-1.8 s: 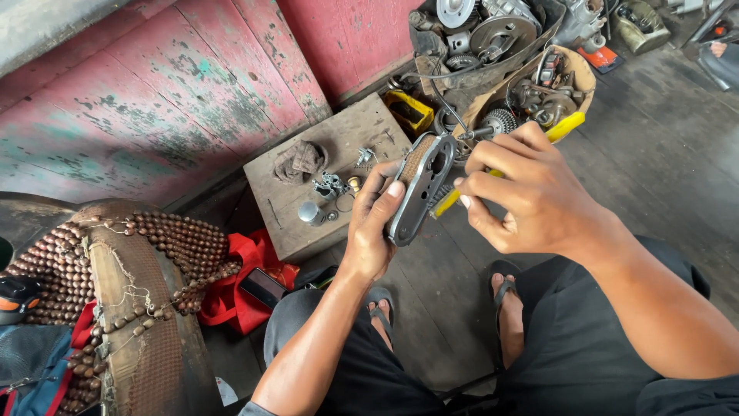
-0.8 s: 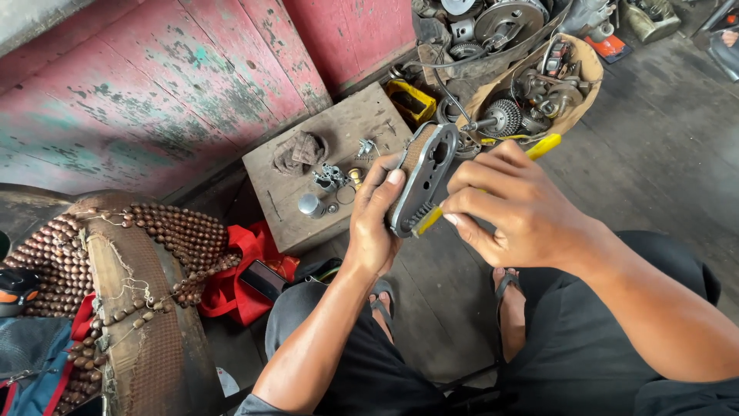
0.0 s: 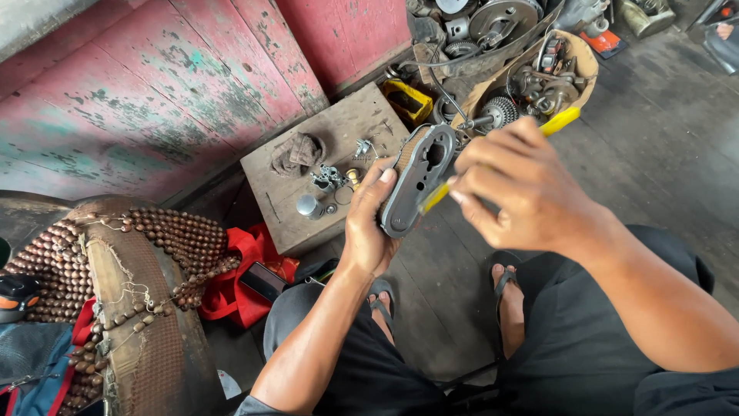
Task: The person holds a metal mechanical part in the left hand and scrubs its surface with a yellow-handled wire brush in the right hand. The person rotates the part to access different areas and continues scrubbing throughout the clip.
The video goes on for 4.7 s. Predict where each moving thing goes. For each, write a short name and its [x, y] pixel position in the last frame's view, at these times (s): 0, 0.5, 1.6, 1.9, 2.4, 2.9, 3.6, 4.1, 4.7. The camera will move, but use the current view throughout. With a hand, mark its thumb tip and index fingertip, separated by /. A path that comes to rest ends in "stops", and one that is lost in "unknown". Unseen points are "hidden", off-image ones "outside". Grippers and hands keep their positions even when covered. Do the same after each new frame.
right hand: [455, 188]/[465, 195] [444, 196]/[466, 211] [442, 203]/[444, 219] [449, 195]/[446, 210] [460, 185]/[449, 208] [462, 181]/[456, 204] [452, 199]/[440, 220] [434, 209]/[445, 226] [430, 207]/[452, 226]

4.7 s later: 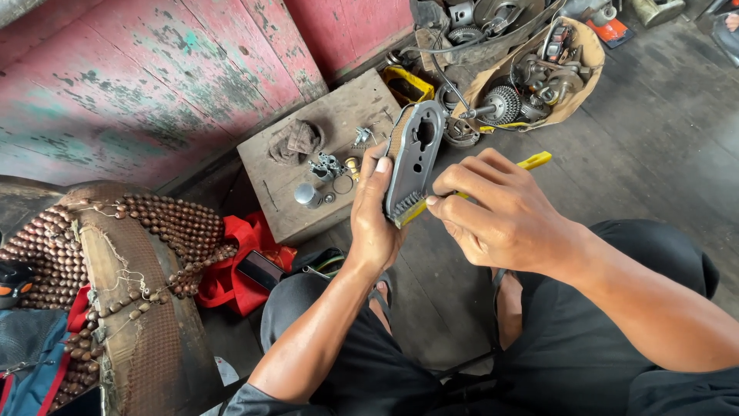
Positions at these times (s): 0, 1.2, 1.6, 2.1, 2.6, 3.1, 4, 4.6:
left hand: [384, 161]/[400, 153] [391, 165]/[421, 147] [392, 165]/[404, 138] [392, 171]/[395, 131] [371, 154]/[397, 130] [366, 160]/[390, 122] [380, 174]/[402, 133] [356, 169]/[377, 127]
right hand: [432, 197]/[454, 217] [500, 132]/[508, 124] [455, 177]/[464, 173] [441, 193]/[454, 189] [433, 215]/[442, 214] [432, 203]/[442, 218] [433, 199]/[443, 214] [436, 206]/[448, 224]

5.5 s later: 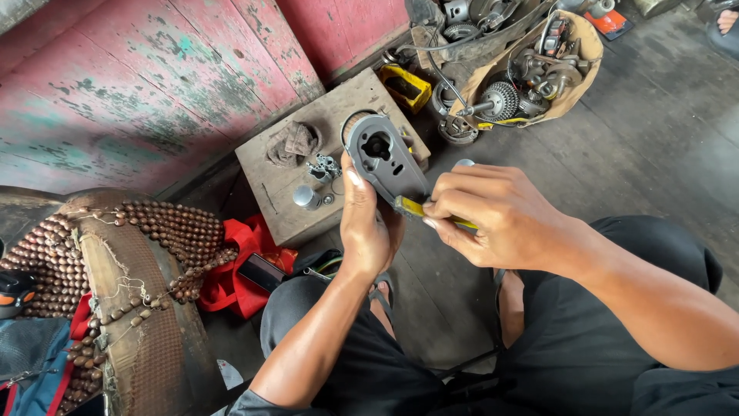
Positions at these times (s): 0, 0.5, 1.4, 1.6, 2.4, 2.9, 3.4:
left hand: [348, 180]/[360, 137] [339, 174]/[347, 127] [357, 182]/[366, 137] [337, 179]/[339, 134] [341, 178]/[344, 131] [374, 187]/[381, 143] [328, 169]/[354, 136]
right hand: [434, 206]/[447, 224] [436, 202]/[448, 223] [440, 184]/[451, 213] [435, 192]/[445, 216] [428, 192]/[440, 205] [435, 185]/[447, 191] [436, 182]/[453, 186]

